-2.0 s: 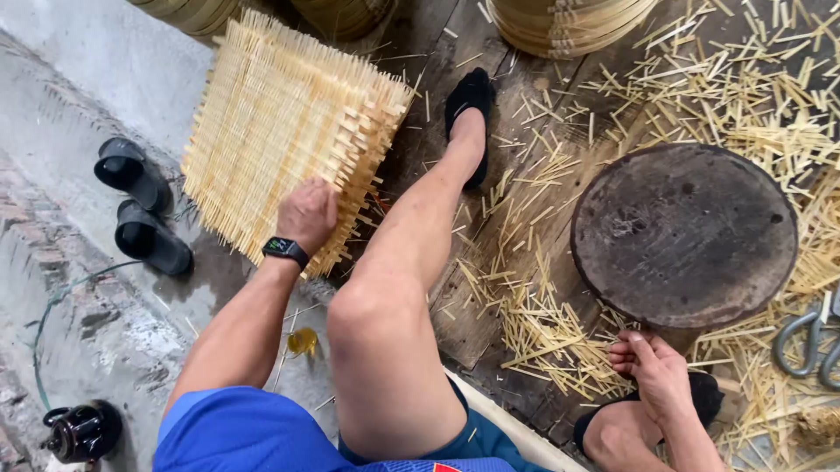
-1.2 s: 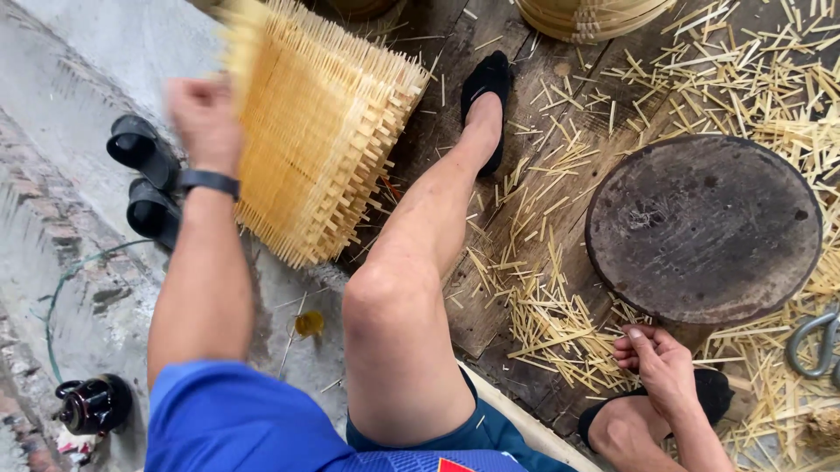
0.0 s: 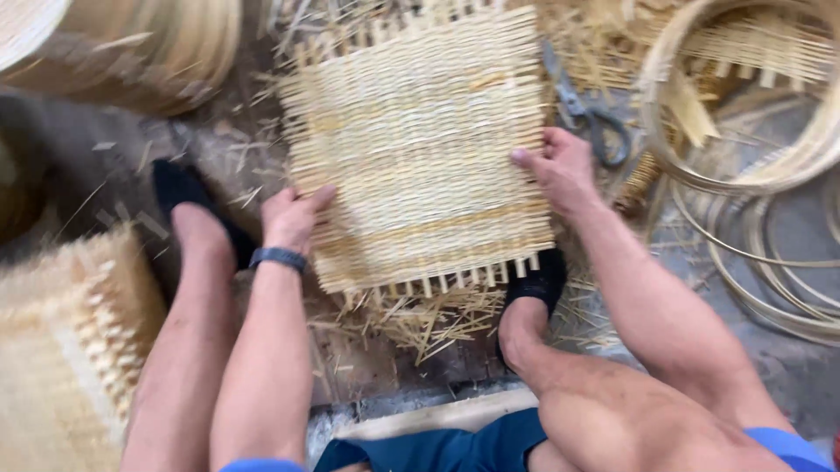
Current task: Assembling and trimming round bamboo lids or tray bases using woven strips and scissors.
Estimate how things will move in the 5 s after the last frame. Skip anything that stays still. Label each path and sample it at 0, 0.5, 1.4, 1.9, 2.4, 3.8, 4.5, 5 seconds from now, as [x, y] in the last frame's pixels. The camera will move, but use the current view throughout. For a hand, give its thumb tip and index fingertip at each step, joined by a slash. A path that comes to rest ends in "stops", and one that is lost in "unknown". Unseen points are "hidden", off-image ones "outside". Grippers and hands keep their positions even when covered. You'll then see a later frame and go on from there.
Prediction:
woven bamboo mat: [417, 151] [428, 177] stops
bamboo hoop: [748, 94] [773, 102] outside [443, 158] [453, 180] [425, 167] [434, 164] [438, 171]
left hand: [331, 190]/[323, 185] [317, 186]/[267, 179] [383, 163]/[377, 153] [282, 141]/[317, 141] [289, 154]/[315, 172] [340, 198]/[329, 186] [349, 205]/[341, 195] [353, 205]/[343, 197]
right hand: [513, 154]/[521, 137] [674, 150]/[675, 145] outside [640, 50]/outside [614, 86]/[590, 42] [518, 142]/[518, 131] [529, 144]/[533, 135] [531, 145]/[538, 141]

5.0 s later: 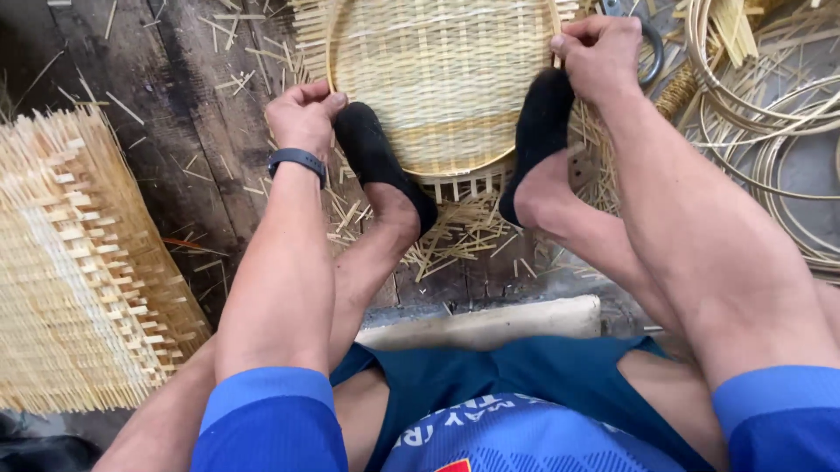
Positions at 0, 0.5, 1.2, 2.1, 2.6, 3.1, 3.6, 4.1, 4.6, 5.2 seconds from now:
woven bamboo mat: [441, 72] [451, 36] [435, 12] [437, 50] [423, 66] [430, 35] [417, 39] outside [433, 32] [427, 65]
bamboo hoop: [442, 66] [465, 43] [444, 44] [439, 63] [431, 68] [430, 38] [417, 43] outside [432, 36] [425, 71]
round dark wooden mold: hidden hidden hidden hidden hidden hidden hidden hidden [434, 36] [425, 71]
large grey scissors: [643, 39] [643, 39] [643, 39] [643, 39] [643, 39] [643, 39] [643, 39] [643, 39] [643, 39] [589, 14]
left hand: [342, 96]/[329, 84] outside outside outside outside/[323, 6] [288, 18]/[297, 42] [306, 37]/[299, 43] outside [457, 84]/outside [434, 127]/[436, 6]
right hand: [555, 37]/[563, 34] [408, 174]/[400, 109] outside outside outside [666, 9]/[689, 4] [543, 94]/[551, 75] outside [571, 31]/[570, 22] [588, 69]/[608, 33]

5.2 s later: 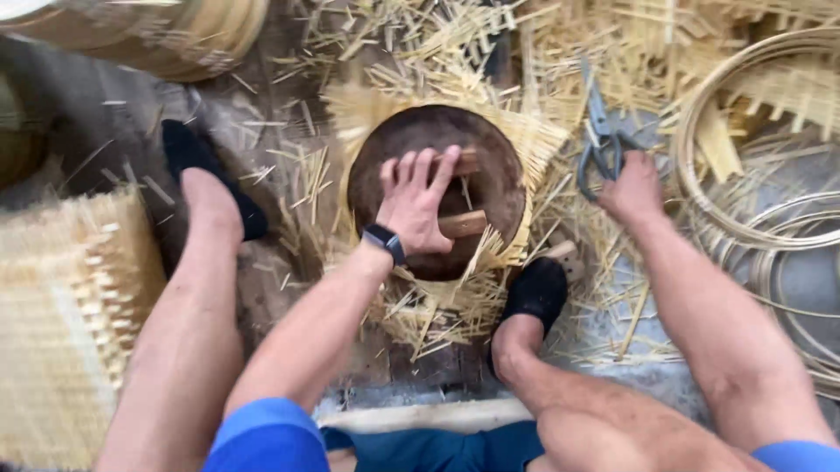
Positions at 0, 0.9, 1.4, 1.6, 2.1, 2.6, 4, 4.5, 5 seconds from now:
woven bamboo mat: [440, 186] [440, 178] [448, 185] [442, 184] [444, 207] [440, 189] [435, 196] [437, 192] [442, 185]
large grey scissors: [602, 134] [549, 143] [542, 137] [556, 141] [529, 143] [540, 130] [535, 145] [530, 131] [526, 124]
left hand: [445, 238]/[448, 140] [499, 198]/[418, 143] [501, 209]/[425, 141] [491, 220]/[433, 138] [472, 246]/[457, 150] [439, 242]/[471, 167] [474, 177]/[461, 153] [486, 214]/[486, 195] [490, 188]/[413, 153]
right hand: [604, 175]/[624, 143] [557, 161]/[590, 146] [562, 147]/[585, 133] [572, 152]/[589, 144] [537, 151]/[573, 130] [562, 121]/[578, 121] [564, 147]/[562, 116] [550, 143]/[574, 138] [551, 141]/[558, 120]

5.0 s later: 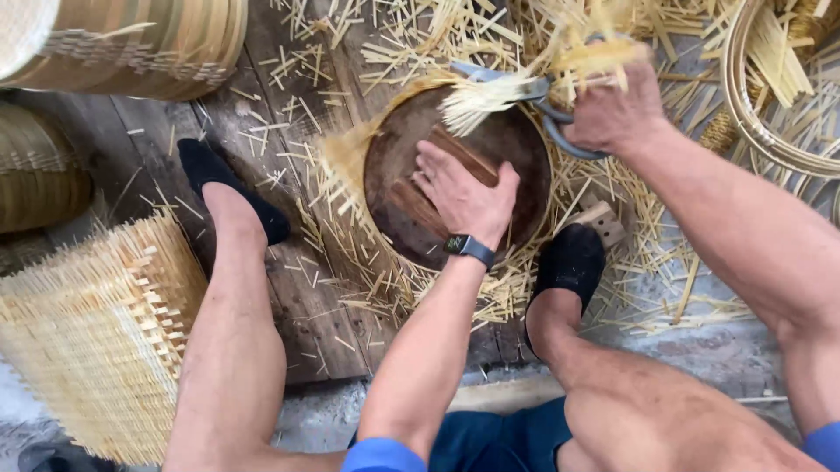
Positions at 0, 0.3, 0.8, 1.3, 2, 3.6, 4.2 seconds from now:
round dark wooden mold: [457, 178] [453, 178] [453, 181] [454, 179] [453, 184] [440, 180] [459, 171]
large grey scissors: [538, 94] [553, 99] [536, 91] [550, 101] [546, 109] hidden [621, 93]
left hand: [508, 170]/[421, 148] [504, 190]/[430, 139] [497, 217]/[454, 136] [473, 227]/[475, 147] [456, 230]/[496, 186] [422, 136]/[411, 116] [490, 86]/[475, 85]
right hand: [574, 107]/[580, 81] [584, 96]/[588, 74] [582, 91]/[607, 94] [567, 100]/[592, 72] [563, 100]/[598, 77] outside/[698, 5] [541, 156]/[549, 155]

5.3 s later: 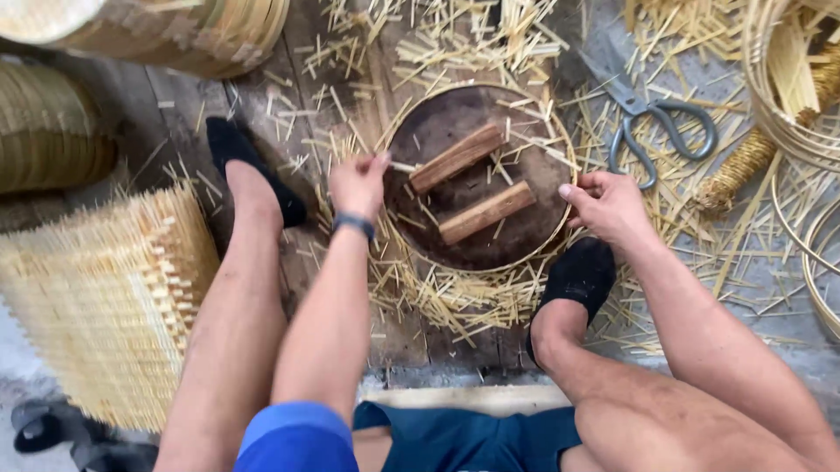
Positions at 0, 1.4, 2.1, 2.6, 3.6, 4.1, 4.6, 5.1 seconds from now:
woven bamboo mat: [478, 177] [456, 150] [513, 93] [341, 104] [487, 122] outside outside outside
bamboo hoop: [478, 177] [456, 150] [517, 102] [341, 104] [487, 122] outside outside outside
round dark wooden mold: [478, 177] [454, 148] [523, 127] [511, 165] [495, 173] stops
left hand: [385, 158]/[375, 161] [424, 221]/[417, 214] [447, 138]/[428, 89] [158, 49]/[235, 80] [473, 237]/[483, 206] outside outside [123, 1]/outside
right hand: [565, 188]/[571, 188] [441, 210]/[441, 173] [483, 171]/[490, 136] [576, 182]/[556, 178] [561, 244]/[569, 256] [561, 245]/[571, 258] stops

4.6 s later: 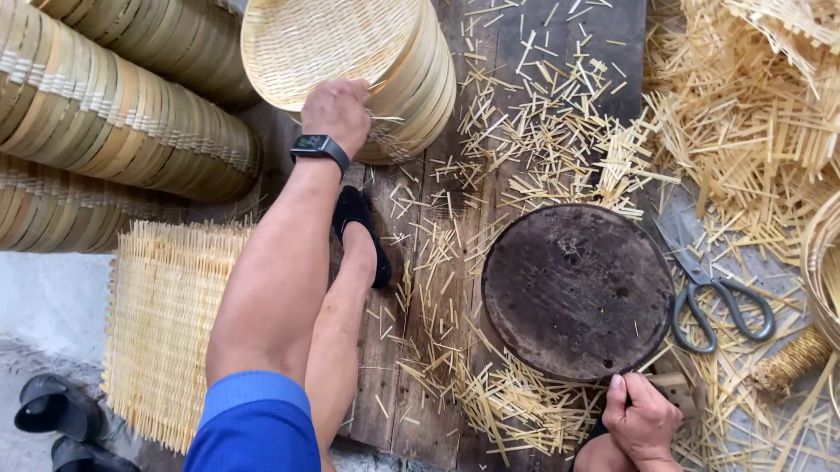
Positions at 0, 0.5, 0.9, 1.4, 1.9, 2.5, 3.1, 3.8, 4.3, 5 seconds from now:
woven bamboo mat: [332, 39] [329, 42] [325, 42] [329, 39] [319, 76] stops
bamboo hoop: [332, 39] [329, 42] [325, 42] [329, 39] [319, 76] stops
round dark wooden mold: [577, 292] [577, 292] [577, 292] [577, 292] [568, 281] [551, 275] [551, 275] hidden hidden hidden
woven bamboo mat: [171, 328] [171, 328] [171, 328] [171, 328] [171, 328] [195, 332] [171, 226] [554, 250] [539, 256] [559, 256]
bamboo hoop: hidden hidden hidden hidden hidden hidden hidden outside outside [738, 238]
left hand: [355, 95]/[364, 92] [356, 104]/[363, 104] [327, 154]/[295, 108] [344, 105]/[350, 100] [285, 304]/[224, 274] [252, 354]/[250, 337] [227, 382]/[225, 350] [464, 260]/[457, 250] [460, 265]/[453, 256] [496, 183]/[529, 182]
right hand: [617, 378]/[625, 393] [618, 379]/[626, 395] [624, 361]/[626, 373] [627, 366]/[635, 378] [617, 337]/[606, 352] [576, 356]/[568, 370] [635, 338]/[612, 343] [629, 286]/[639, 278] [769, 289]/[815, 287] [706, 332]/[698, 330]

